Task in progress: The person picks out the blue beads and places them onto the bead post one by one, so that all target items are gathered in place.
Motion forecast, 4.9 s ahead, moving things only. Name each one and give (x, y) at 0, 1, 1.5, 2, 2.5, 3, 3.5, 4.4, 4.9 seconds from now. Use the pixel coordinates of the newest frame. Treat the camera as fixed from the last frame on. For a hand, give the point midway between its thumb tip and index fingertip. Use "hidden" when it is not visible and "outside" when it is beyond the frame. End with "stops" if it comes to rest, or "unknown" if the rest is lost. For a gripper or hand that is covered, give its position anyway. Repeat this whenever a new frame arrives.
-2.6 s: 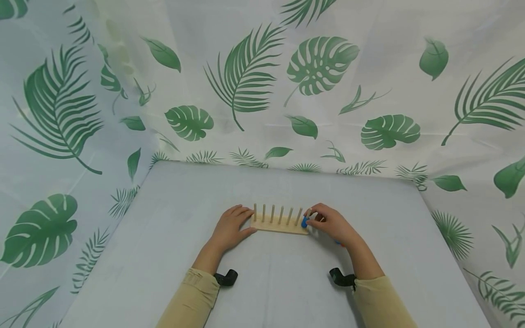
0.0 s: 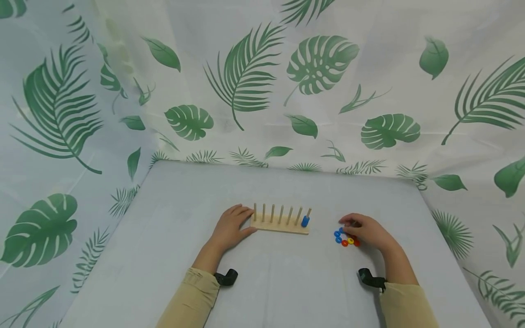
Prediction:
blue bead: (341, 231) (341, 224) (340, 224) (340, 224) (338, 214) (331, 210) (319, 206) (309, 212) (307, 216)
right hand: (349, 225) (348, 224) (348, 224) (348, 223) (346, 216) (338, 211) (326, 206) (317, 212) (315, 215)

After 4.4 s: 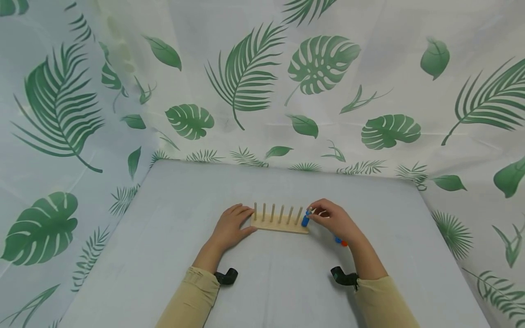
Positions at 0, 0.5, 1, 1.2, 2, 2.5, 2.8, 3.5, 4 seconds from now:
right hand: (317, 212) (315, 215) (316, 214) (321, 214) (345, 222) stops

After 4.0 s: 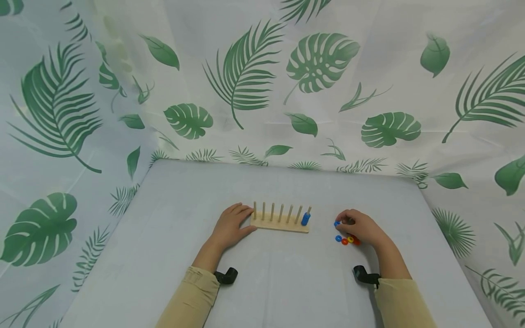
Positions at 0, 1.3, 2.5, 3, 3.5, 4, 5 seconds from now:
blue bead: (337, 224) (318, 206) (309, 211) stops
right hand: (345, 223) (325, 208) (316, 213) (315, 213) (332, 215) (342, 224) (342, 222)

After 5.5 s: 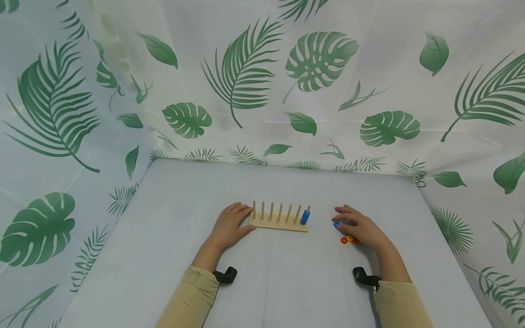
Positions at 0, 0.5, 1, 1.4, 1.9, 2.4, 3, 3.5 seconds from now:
blue bead: (336, 224) (336, 223) (335, 222) (335, 219) (323, 205) (311, 204) (308, 210) (308, 211)
right hand: (342, 222) (342, 222) (342, 221) (343, 218) (330, 205) (318, 204) (315, 210) (316, 210)

